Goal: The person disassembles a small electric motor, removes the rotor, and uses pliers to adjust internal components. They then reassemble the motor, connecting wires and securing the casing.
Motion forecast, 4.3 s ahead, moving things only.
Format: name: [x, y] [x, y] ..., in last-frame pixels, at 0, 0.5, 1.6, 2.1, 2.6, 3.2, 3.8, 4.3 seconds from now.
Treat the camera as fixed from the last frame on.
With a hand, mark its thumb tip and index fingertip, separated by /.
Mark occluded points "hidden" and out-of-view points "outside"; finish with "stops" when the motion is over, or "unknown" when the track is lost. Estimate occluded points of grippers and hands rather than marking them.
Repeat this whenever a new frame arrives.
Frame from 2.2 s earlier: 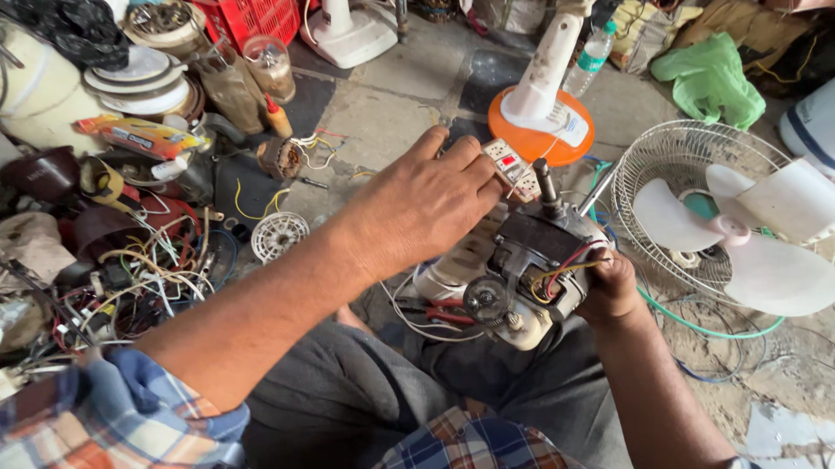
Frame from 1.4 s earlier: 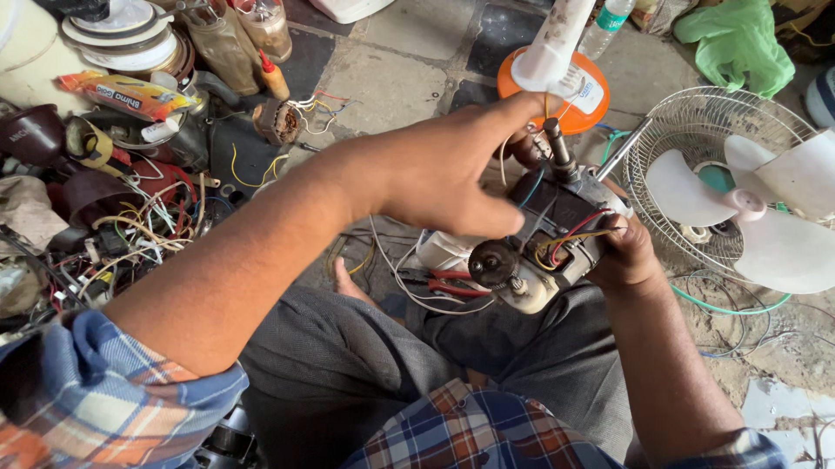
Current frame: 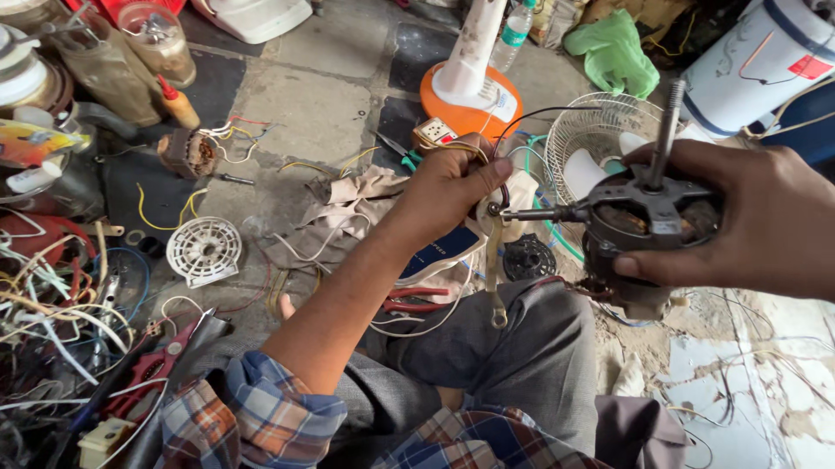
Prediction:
metal fan motor: [648, 232] [660, 228] [667, 231] [643, 298] [628, 344] [571, 189] [612, 217] [592, 183]
white and blue fan body: [450, 250] [463, 246] [465, 243] [474, 227] [483, 212] [462, 220] [448, 230] [436, 203]
right hand: [618, 272]/[644, 171] [637, 271]/[658, 177] [658, 268]/[673, 164] unknown

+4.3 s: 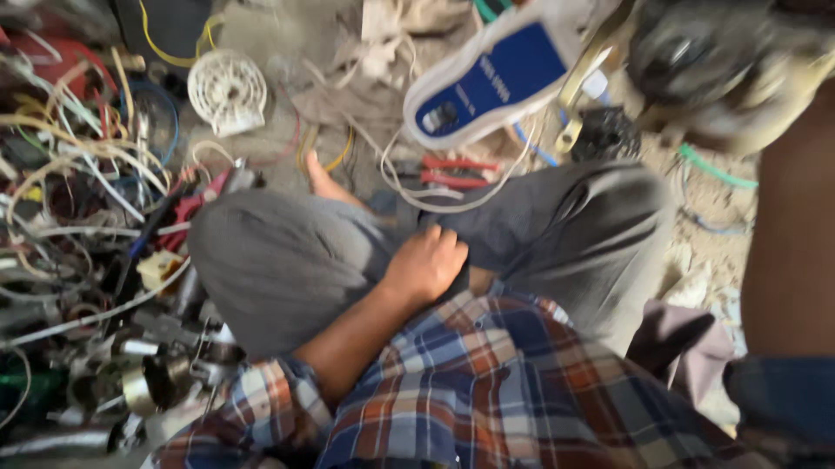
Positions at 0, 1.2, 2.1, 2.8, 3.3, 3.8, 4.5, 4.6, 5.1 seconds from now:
metal fan motor: [718, 65] [670, 35] [664, 41] [708, 114] [618, 264] [592, 218] [588, 215] [583, 216] [601, 209]
white and blue fan body: [496, 76] [501, 86] [501, 87] [518, 50] outside outside outside outside outside
left hand: [455, 262]/[451, 261] outside outside [566, 69]/outside outside outside outside outside outside
right hand: [801, 65]/[768, 77] outside outside outside/[759, 51] [714, 266]/[634, 186] [670, 207]/[609, 146] [646, 199]/[602, 152] [645, 199]/[602, 153] [634, 195]/[621, 150]

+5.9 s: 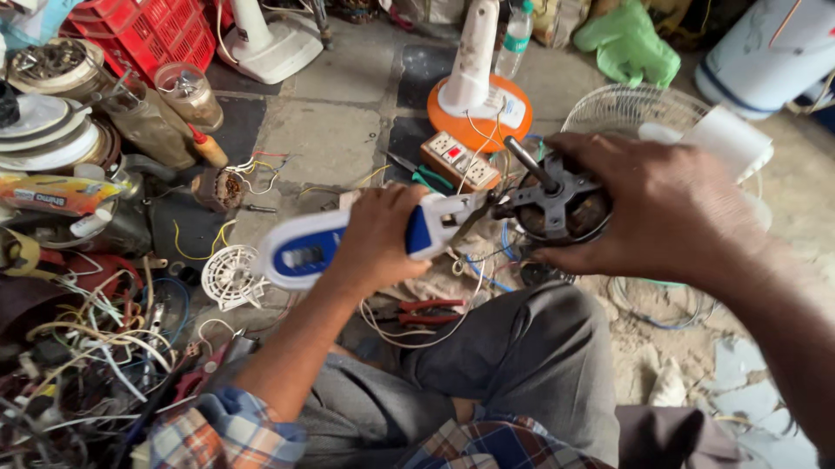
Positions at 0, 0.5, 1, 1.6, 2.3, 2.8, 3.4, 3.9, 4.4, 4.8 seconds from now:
metal fan motor: [561, 205] [479, 109] [421, 103] [317, 179] [250, 186] [260, 152] [274, 105] [226, 119] [157, 145] [161, 155]
white and blue fan body: [365, 237] [399, 242] [378, 250] [311, 299] [306, 287] [306, 253] [323, 225] [317, 240] [283, 224] [276, 213]
beige cloth rag: [424, 280] [424, 280] [424, 280] [424, 280] [424, 280] [424, 280] [424, 280] [408, 236] [399, 234] [435, 224]
left hand: [427, 258]/[426, 191] [452, 245]/[416, 176] [361, 154]/[380, 152] [413, 190]/[300, 155] [215, 226]/[187, 169] unknown
right hand: [541, 262]/[560, 135] [491, 170]/[444, 56] [444, 162]/[373, 40] [209, 153]/[291, 84] [148, 137]/[262, 87] [329, 166]/[345, 169] [450, 287]/[451, 263] [432, 335]/[437, 323] [415, 261]/[411, 245] [502, 186]/[520, 178]

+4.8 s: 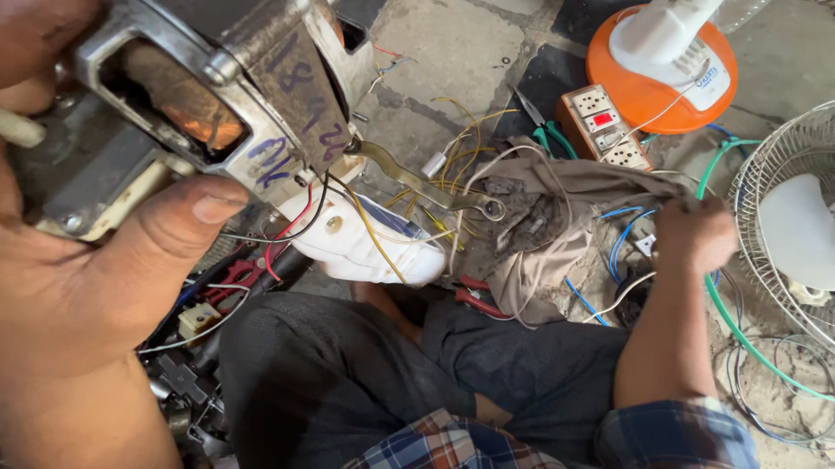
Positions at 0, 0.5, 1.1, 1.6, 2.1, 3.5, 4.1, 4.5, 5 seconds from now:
metal fan motor: [209, 98] [206, 47] [345, 40] [424, 72] [458, 84] [462, 88] [469, 111] [509, 121] [525, 140]
white and blue fan body: [365, 241] [345, 288] [349, 412] [353, 418] [360, 411] [363, 409] [367, 416] [383, 424] [390, 436]
beige cloth rag: [555, 221] [571, 395] stops
yellow-handled screwdriver: [431, 219] [489, 287] [552, 360] [562, 397] [527, 317] [540, 303] [539, 335] [587, 360] [596, 395]
left hand: [237, 199]/[111, 60] [254, 160]/outside unknown
right hand: [664, 198]/[695, 198] [458, 231]/[461, 237] [551, 288]/[546, 285] [522, 269]/[542, 238] [530, 239]/[529, 234] [521, 229]/[533, 221] [512, 235]/[507, 220] [517, 235]/[527, 233] [527, 252]/[526, 237]

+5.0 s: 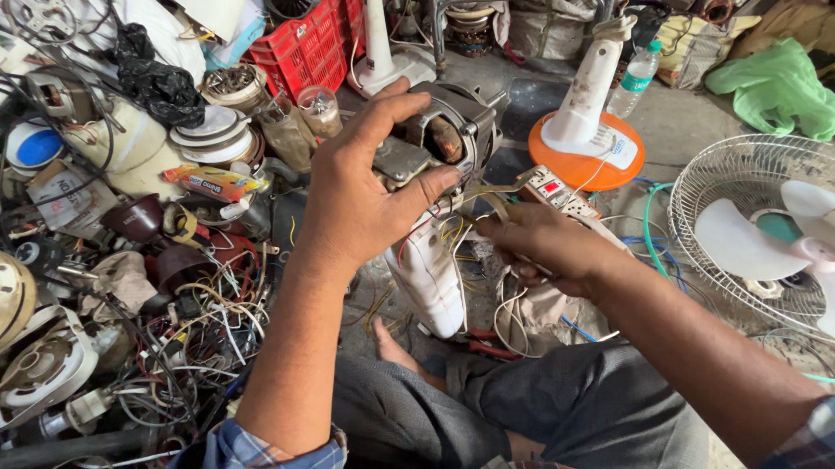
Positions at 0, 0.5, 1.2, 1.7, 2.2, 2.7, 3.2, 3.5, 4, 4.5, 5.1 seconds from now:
metal fan motor: [440, 137] [442, 138] [440, 137] [432, 135] [398, 126] [402, 121] [401, 143] [435, 139] [461, 157] [412, 136] [375, 127]
white and blue fan body: [425, 271] [429, 276] [427, 272] [429, 280] [415, 276] [414, 282] [422, 292] [425, 297] [438, 300] [420, 284] [406, 291]
yellow-handled screwdriver: [515, 250] [516, 255] [517, 260] [453, 250] [435, 240] [434, 249] hidden hidden hidden hidden hidden
left hand: [455, 175]/[422, 99] [455, 174]/[425, 99] [454, 175]/[420, 101] [442, 183]/[398, 108] [406, 157]/[356, 120] [422, 156]/[365, 117] [368, 167]/[356, 105] [450, 173]/[406, 126] [444, 189]/[416, 120] [414, 164]/[367, 117] [415, 145]/[347, 120]
right hand: [485, 232]/[487, 233] [483, 226]/[477, 243] [484, 229]/[480, 248] [414, 283]/[439, 219] [395, 279]/[432, 233] [386, 278]/[421, 241] [425, 302]/[446, 246] [415, 280]/[440, 250] [452, 306]/[462, 265] [446, 278]/[459, 239] [434, 267]/[468, 211]

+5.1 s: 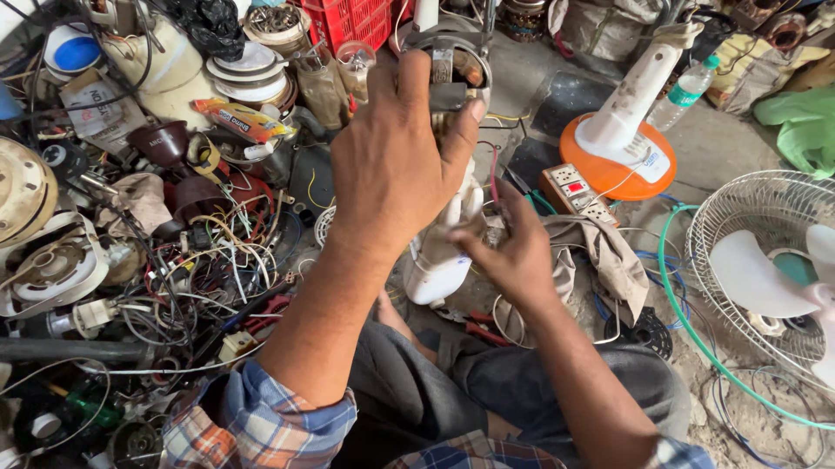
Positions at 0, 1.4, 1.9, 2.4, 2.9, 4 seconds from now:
metal fan motor: [446, 81] [469, 92] [460, 114] [422, 148] [374, 144] [388, 136]
white and blue fan body: [444, 248] [465, 246] [461, 246] [451, 269] [450, 252] [462, 239]
left hand: [481, 106]/[420, 68] [412, 142]/[415, 57] [382, 148]/[383, 62] [419, 214]/[423, 185] [445, 181]/[441, 162] [459, 168]/[454, 160]
right hand: [459, 237]/[501, 190] [482, 234]/[475, 165] [482, 240]/[465, 175] [475, 259]/[458, 191] [494, 251]/[516, 242] [433, 238]/[470, 191]

